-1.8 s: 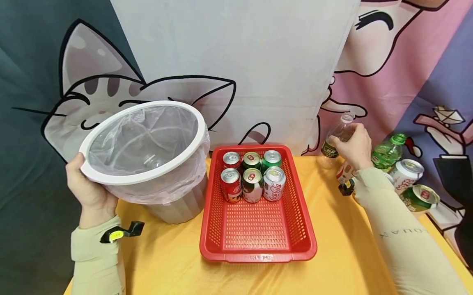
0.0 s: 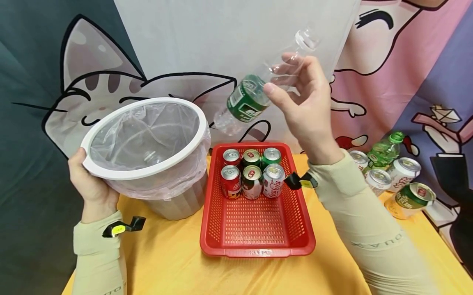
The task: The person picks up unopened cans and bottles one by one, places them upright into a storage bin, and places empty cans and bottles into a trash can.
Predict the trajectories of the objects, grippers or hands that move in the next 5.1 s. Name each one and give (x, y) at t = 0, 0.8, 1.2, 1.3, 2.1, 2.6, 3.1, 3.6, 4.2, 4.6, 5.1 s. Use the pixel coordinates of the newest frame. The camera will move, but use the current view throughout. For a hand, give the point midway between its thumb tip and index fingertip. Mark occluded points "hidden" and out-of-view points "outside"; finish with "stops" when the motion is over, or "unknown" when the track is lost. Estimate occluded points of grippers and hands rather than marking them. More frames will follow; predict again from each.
clear plastic bottle with green label: (262, 87) (184, 118) (168, 132) (166, 133) (157, 140) hidden hidden hidden hidden hidden hidden
left hand: (93, 141) (91, 141) (91, 141) (91, 141) (91, 142) (92, 141) (91, 142) (80, 143) (99, 187) (155, 206) (202, 211)
right hand: (274, 72) (194, 108) (173, 124) (170, 125) (157, 137) (157, 135) (159, 135) (183, 135) (245, 149) (280, 156) (322, 165)

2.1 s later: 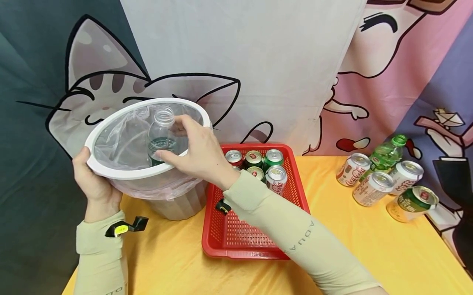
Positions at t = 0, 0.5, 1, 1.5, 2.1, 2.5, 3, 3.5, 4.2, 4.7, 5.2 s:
left hand: (95, 141) (96, 140) (96, 141) (84, 142) (102, 186) (158, 206) (205, 212) (213, 202) (214, 198) stops
right hand: (162, 137) (161, 135) (163, 135) (188, 135) (249, 150) (284, 157) (325, 167) (368, 171) (379, 181) stops

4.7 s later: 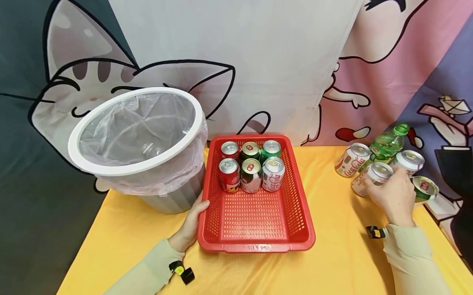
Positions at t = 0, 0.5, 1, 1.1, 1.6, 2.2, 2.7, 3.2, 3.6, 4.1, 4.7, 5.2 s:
white Coca-Cola can: (371, 179) (372, 179) (370, 182) (369, 181) (352, 182) (311, 175) (254, 177) (232, 188) (229, 194) stops
right hand: (381, 175) (380, 176) (376, 179) (375, 180) (359, 179) (313, 171) (253, 173) (230, 186) (227, 193) stops

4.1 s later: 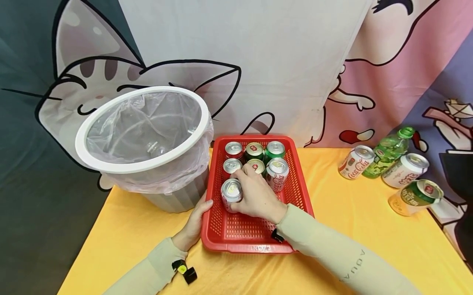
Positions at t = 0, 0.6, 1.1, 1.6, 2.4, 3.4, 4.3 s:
right hand: (231, 193) (231, 191) (232, 192) (241, 187) (324, 151) (365, 157) (362, 159)

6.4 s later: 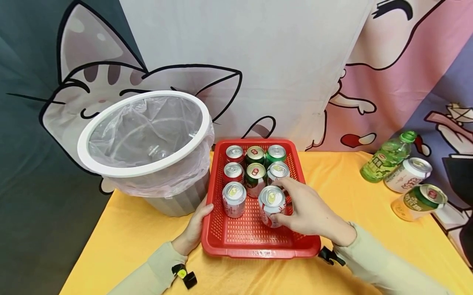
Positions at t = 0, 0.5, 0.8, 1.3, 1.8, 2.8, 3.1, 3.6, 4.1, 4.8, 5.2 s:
white Coca-Cola can: (271, 206) (265, 200) (261, 199) stops
right hand: (272, 201) (265, 197) (261, 199) (260, 200) (260, 200) (259, 198) (260, 198) (264, 194) (293, 185) (395, 184) (431, 192)

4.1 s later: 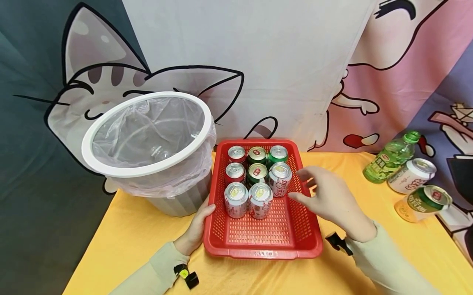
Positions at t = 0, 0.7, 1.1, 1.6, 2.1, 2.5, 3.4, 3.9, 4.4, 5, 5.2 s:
green and orange can: (422, 203) (422, 203) (421, 202) (422, 202) (422, 202) (421, 202) (418, 202) (420, 198) (386, 184) (327, 180) (313, 184)
right hand: (295, 186) (398, 185) (436, 193) (438, 197) (436, 201) (436, 202) (432, 201) (427, 199) (395, 180) (331, 177) (315, 181)

